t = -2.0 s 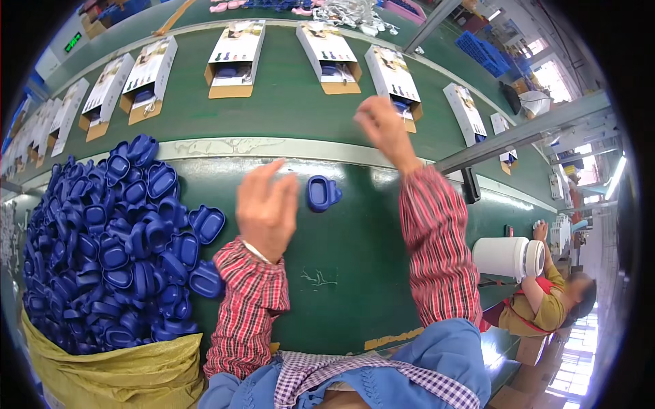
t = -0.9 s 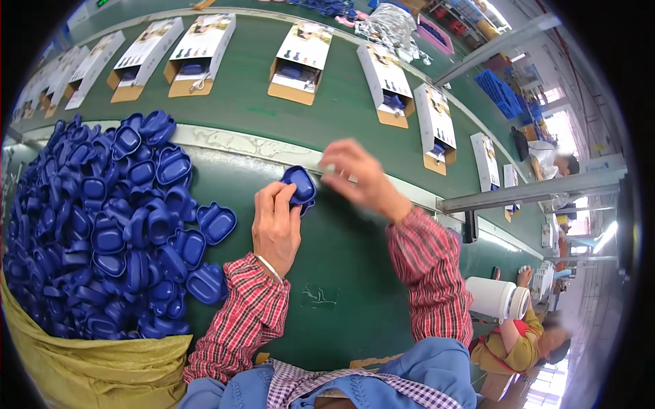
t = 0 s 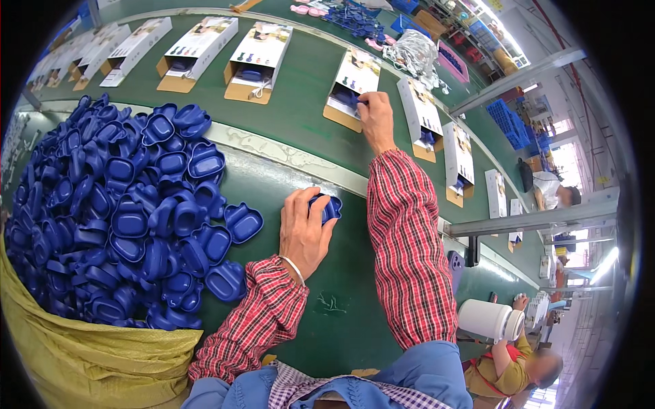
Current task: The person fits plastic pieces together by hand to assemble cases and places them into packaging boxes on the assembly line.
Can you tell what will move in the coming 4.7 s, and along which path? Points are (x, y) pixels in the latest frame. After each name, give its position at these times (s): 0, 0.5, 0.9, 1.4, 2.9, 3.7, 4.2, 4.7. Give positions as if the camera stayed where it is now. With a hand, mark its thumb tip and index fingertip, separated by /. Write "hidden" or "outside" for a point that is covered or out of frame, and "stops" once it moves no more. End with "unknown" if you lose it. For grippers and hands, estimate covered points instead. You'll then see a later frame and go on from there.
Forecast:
blue plastic case: (327, 208) (322, 206) (318, 205) (320, 198) (323, 193) (311, 99) (319, 91) hidden
left hand: (330, 220)/(326, 197) (328, 211)/(326, 195) (301, 252)/(266, 207) (278, 242)/(232, 200) (301, 214)/(295, 199) (316, 225)/(317, 213) (316, 220)/(319, 204) (305, 200)/(301, 187)
right hand: (356, 103)/(360, 97) (328, 217)/(328, 208) (330, 205)/(333, 200) (333, 206)/(337, 200) (312, 216)/(324, 207) (311, 108)/(319, 106) (327, 101)/(330, 86) (319, 214)/(328, 199)

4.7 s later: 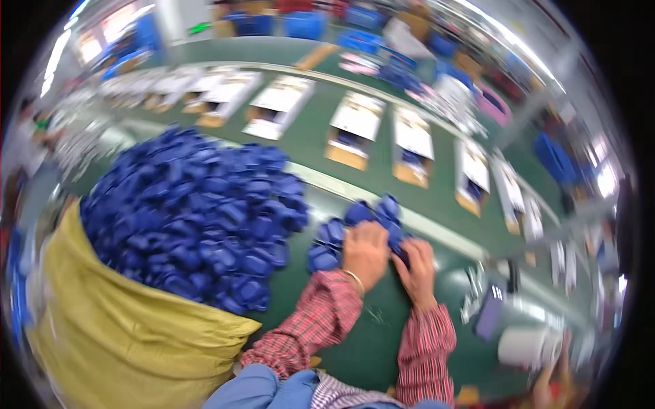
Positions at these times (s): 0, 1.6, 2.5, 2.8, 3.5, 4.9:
blue plastic case: (388, 209) hidden (394, 212) (406, 222) (394, 212) (401, 213)
blue plastic case: (358, 215) hidden (362, 213) (384, 223) (375, 223) (368, 231)
left hand: (384, 247)/(382, 235) (375, 246)/(369, 237) (356, 229)/(355, 226) (388, 253)/(385, 241) (372, 245)/(372, 238) (359, 239)/(357, 235)
right hand: (395, 260)/(404, 247) (369, 188)/(373, 177) (381, 225)/(391, 220) (395, 235)/(404, 234) (389, 227)/(397, 223) (394, 226)/(399, 227)

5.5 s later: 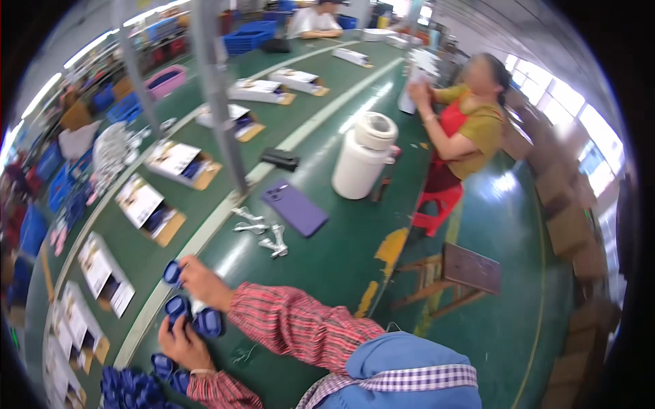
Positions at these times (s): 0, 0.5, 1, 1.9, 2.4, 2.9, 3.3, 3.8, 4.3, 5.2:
blue plastic case: (173, 273) (165, 277) (168, 277) (165, 283) (165, 258) (148, 231) (137, 255) hidden hidden hidden
blue plastic case: (177, 306) (177, 306) (177, 306) (177, 306) (177, 306) (177, 306) (177, 306) (177, 306) (175, 338) (117, 288)
blue plastic case: (163, 364) (163, 364) (160, 368) (159, 365) (165, 366) (163, 362) (160, 371) (154, 372) (147, 372) (144, 354)
left hand: (185, 326)/(178, 318) (176, 331)/(171, 318) (165, 338)/(153, 326) (177, 333)/(162, 327) (186, 331)/(173, 328) (186, 332)/(173, 330) (185, 340)/(172, 338) (165, 358)/(155, 356) (174, 356)/(154, 354) (171, 356)/(163, 354)
right hand: (184, 286)/(182, 282) (174, 286)/(175, 284) (177, 285)/(179, 283) (178, 291)/(176, 287) (177, 261)/(180, 260) (158, 239)/(161, 235) (154, 255)/(148, 250) (165, 331)/(167, 324) (185, 346)/(182, 339) (122, 294)/(120, 289)

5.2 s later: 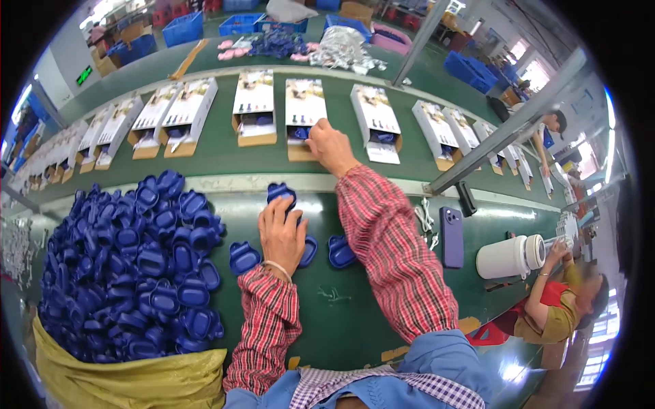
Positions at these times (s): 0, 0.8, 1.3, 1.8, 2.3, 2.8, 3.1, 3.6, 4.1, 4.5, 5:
blue plastic case: (341, 252) (317, 242) (317, 242) (263, 162) hidden hidden hidden hidden hidden hidden hidden
blue plastic case: (280, 195) (277, 206) (292, 217) (277, 216) (262, 217) (247, 218) (237, 219) (232, 223) (243, 210) (235, 214) (205, 176)
blue plastic case: hidden hidden hidden hidden hidden hidden (212, 239) (212, 239) (212, 239) (188, 221) (177, 221)
left hand: (303, 223)/(298, 214) (279, 227)/(278, 219) (294, 248)/(292, 232) (284, 239)/(272, 217) (267, 242)/(257, 218) (221, 220)/(211, 205) (196, 234)/(173, 216) (187, 268)/(159, 243) (208, 252)/(190, 232) (211, 247)/(188, 226) (200, 239)/(184, 223)
right hand: (308, 142)/(311, 138) (305, 273)/(315, 262) (314, 264)/(318, 258) (265, 179)/(268, 172) (249, 135)/(249, 122) (224, 224)/(230, 215) (225, 247)/(235, 230) (224, 242)/(228, 232) (237, 234)/(243, 229) (234, 233)/(235, 228) (209, 192)/(210, 188)

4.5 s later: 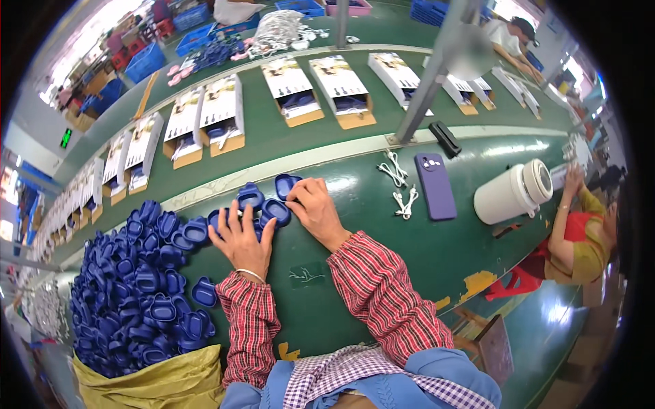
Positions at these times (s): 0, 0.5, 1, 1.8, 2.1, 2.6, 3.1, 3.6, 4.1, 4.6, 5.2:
blue plastic case: (288, 186) (254, 159) (232, 127) hidden hidden hidden hidden hidden hidden hidden hidden
blue plastic case: (274, 213) (274, 213) (274, 213) (274, 213) (248, 224) (320, 92) (227, 128) hidden hidden hidden hidden
blue plastic case: (250, 197) (238, 201) (235, 204) (227, 197) (227, 197) (227, 197) (227, 197) (235, 191) (243, 200) (281, 80) (191, 171)
blue plastic case: (218, 220) (217, 215) (217, 216) (201, 214) (203, 218) (214, 204) stops
blue plastic case: hidden hidden hidden hidden hidden (202, 225) (189, 231) (199, 224) (206, 233) (200, 241) (162, 229)
left hand: (270, 220)/(246, 206) (259, 216)/(241, 204) (257, 216)/(245, 208) (237, 212)/(217, 203) (243, 217)/(232, 213) (252, 215)/(232, 199) (244, 219)/(226, 206) (230, 216)/(210, 207) (217, 222)/(204, 214) (222, 226)/(206, 209) (217, 228)/(208, 220)
right hand: (290, 204)/(291, 198) (260, 172)/(260, 168) (239, 129)/(238, 125) (253, 197)/(255, 189) (258, 244)/(257, 231) (298, 126)/(308, 121) (226, 138)/(232, 132) (240, 203)/(245, 195) (244, 212)/(248, 203) (285, 118)/(297, 111) (210, 178)/(211, 173)

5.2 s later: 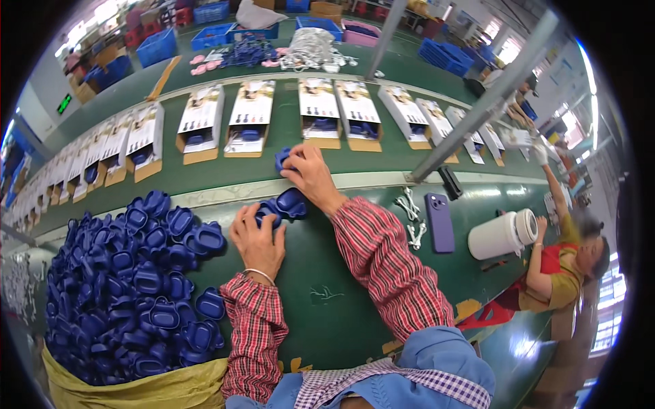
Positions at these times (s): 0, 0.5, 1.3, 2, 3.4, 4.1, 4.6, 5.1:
blue plastic case: (285, 160) (238, 137) hidden hidden hidden hidden hidden hidden
blue plastic case: (292, 202) (292, 202) (266, 201) (234, 129) hidden hidden hidden hidden
blue plastic case: (268, 215) (247, 212) (227, 206) (227, 206) (245, 206) (265, 196) (262, 192) (246, 176)
left hand: (279, 228)/(272, 218) (274, 226)/(268, 218) (239, 215)/(220, 206) (274, 222)/(255, 207) (181, 334)/(130, 325) (210, 263)/(160, 249) (275, 234)/(252, 213) (289, 219)/(268, 201)
right hand: (284, 174)/(288, 168) (238, 148)/(243, 141) (273, 219)/(276, 208) (241, 133)/(243, 128) (262, 216)/(261, 206) (262, 211)/(262, 199) (268, 211)/(258, 195) (277, 181)/(281, 177)

